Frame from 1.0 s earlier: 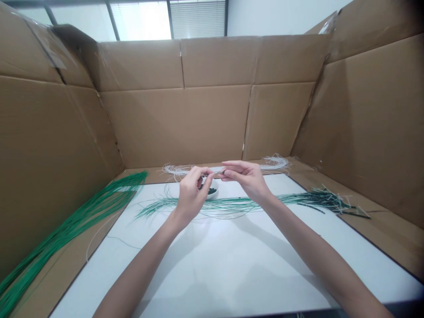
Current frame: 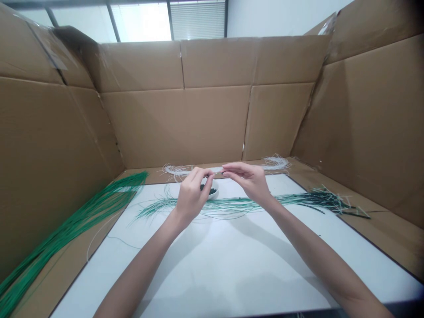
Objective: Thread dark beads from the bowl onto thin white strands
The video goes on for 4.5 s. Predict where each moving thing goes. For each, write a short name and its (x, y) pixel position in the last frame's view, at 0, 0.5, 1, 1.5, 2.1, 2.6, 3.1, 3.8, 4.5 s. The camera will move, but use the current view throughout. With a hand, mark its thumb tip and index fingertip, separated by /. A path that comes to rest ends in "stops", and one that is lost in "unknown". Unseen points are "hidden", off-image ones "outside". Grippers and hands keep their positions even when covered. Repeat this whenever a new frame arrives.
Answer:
right hand: (226, 175)/(222, 168) (224, 176)/(220, 171) (221, 177)/(217, 175) stops

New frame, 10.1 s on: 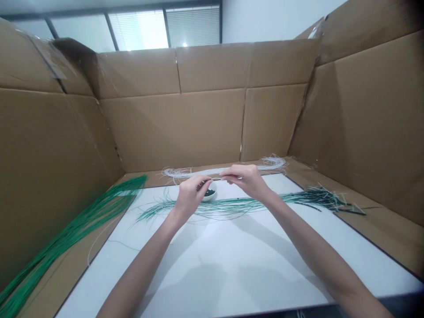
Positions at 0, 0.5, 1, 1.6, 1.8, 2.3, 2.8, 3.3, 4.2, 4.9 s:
thin white strand with dark beads: (216, 179) (216, 179) (215, 174) (214, 167) (213, 168) (214, 169) (214, 169) (215, 169) (221, 177) (221, 178)
left hand: (211, 182)/(212, 182) (211, 183)/(212, 182) (213, 187)/(213, 175) (205, 180)/(207, 173) (203, 177)/(206, 172) (204, 179)/(204, 178) (203, 178)/(201, 183) (206, 179)/(209, 167) (212, 190)/(220, 180) (211, 191)/(218, 181)
right hand: (224, 177)/(221, 179) (221, 178)/(219, 180) (230, 167)/(228, 171) (236, 162)/(234, 166) (236, 162)/(234, 166) (235, 163)/(233, 167) (234, 164)/(232, 169) (232, 166)/(229, 171) stops

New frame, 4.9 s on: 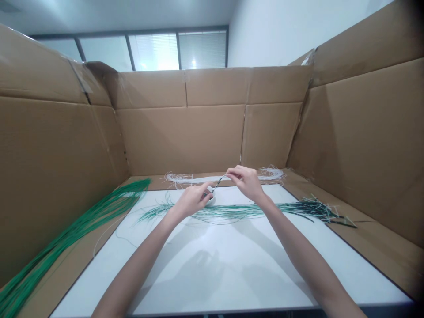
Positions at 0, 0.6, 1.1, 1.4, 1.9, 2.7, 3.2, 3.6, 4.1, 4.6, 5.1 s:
left hand: (209, 195)/(216, 186) (209, 197)/(219, 182) (215, 193)/(213, 182) (212, 188)/(212, 187) (213, 189)/(212, 190) (211, 188)/(213, 186) (207, 184)/(207, 186) (206, 180)/(205, 182) (208, 183)/(209, 184) (209, 183)/(209, 185) (208, 185)/(210, 188)
right hand: (228, 174)/(226, 178) (227, 175)/(225, 179) (221, 180)/(219, 184) (219, 183)/(217, 187) (219, 181)/(218, 186) (217, 183)/(216, 185) (218, 180)/(220, 181) (219, 181)/(217, 177) (218, 182)/(216, 180) (218, 183)/(216, 181) (216, 185)/(213, 186)

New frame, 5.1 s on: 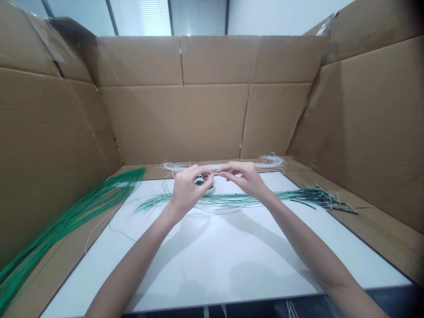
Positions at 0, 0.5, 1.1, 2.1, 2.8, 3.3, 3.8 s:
thin white strand with dark beads: (215, 174) (216, 173) (217, 173) (216, 172) (208, 172) (189, 171) (188, 170)
left hand: (211, 175)/(213, 177) (212, 174)/(214, 176) (213, 174)/(214, 176) (213, 175)/(216, 177) (207, 174)/(208, 175) (187, 172)/(189, 176) (186, 171)/(187, 175)
right hand: (220, 175)/(216, 175) (223, 173)/(218, 172) (224, 172)/(220, 171) (220, 174)/(217, 174) (209, 173)/(209, 175) (200, 176)/(200, 179) (199, 185)/(199, 183)

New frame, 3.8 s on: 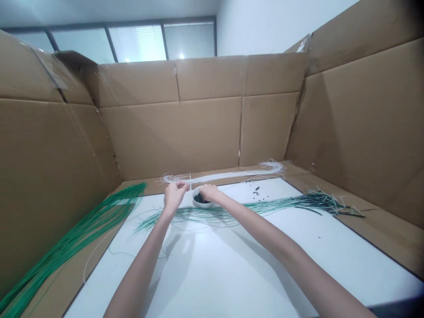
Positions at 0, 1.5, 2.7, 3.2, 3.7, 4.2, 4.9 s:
thin white strand with dark beads: (189, 183) (216, 181) stops
left hand: (188, 185)/(189, 188) (217, 183)/(216, 186) (215, 185)/(215, 186) stops
right hand: (201, 197)/(200, 195) (222, 184)/(216, 180) (221, 185)/(216, 181) (220, 185)/(214, 183) (222, 185)/(219, 183) stops

